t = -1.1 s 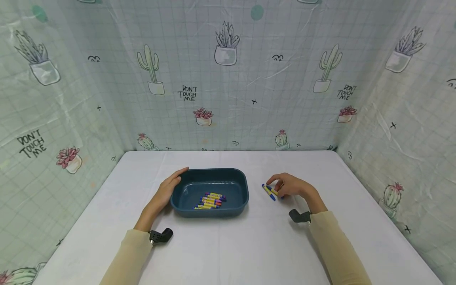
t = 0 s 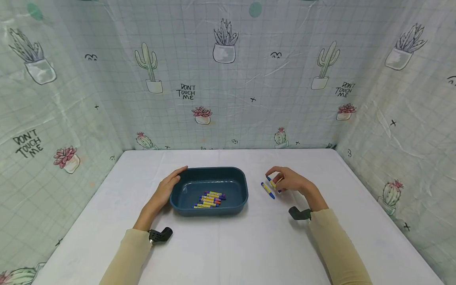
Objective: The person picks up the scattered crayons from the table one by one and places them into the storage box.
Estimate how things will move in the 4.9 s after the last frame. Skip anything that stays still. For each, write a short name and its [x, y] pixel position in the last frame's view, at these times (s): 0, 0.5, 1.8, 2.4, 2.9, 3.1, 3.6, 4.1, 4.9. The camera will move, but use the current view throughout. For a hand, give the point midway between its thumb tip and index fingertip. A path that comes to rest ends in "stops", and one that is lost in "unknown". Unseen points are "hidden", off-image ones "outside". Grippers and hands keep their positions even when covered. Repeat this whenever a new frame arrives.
dark blue crayon with yellow wrapper: [273, 184] [271, 180] [255, 172] [236, 169] [223, 174] [221, 177] [217, 184] [216, 188] [214, 190]
right hand: [270, 182] [268, 176] [252, 170] [232, 168] [220, 175] [216, 178] [211, 183] [210, 188] [209, 191]

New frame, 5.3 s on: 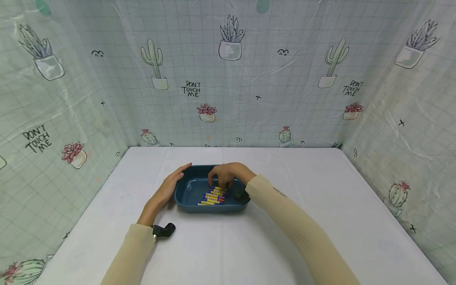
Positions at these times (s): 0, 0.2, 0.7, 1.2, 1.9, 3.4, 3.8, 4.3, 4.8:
right hand: [214, 189] [214, 189] [214, 189] [214, 189] [216, 183] [269, 182] [269, 185] stops

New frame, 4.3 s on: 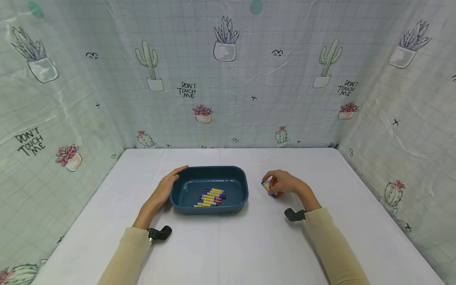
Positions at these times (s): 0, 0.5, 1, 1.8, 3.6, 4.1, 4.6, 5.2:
blue crayon with yellow wrapper: [269, 189] [268, 189] [268, 189] [268, 188] [260, 177] [250, 170] [234, 167] [216, 178]
right hand: [264, 188] [264, 188] [264, 188] [264, 186] [256, 176] [245, 169] [229, 166] [211, 177]

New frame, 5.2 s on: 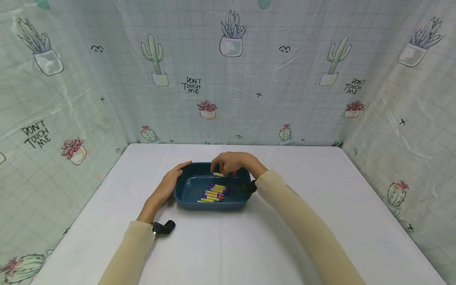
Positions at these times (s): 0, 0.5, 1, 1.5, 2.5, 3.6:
blue crayon with yellow wrapper: [220, 175] [218, 182] stops
right hand: [215, 174] [214, 182] [214, 183] [213, 184] [213, 185] [221, 177]

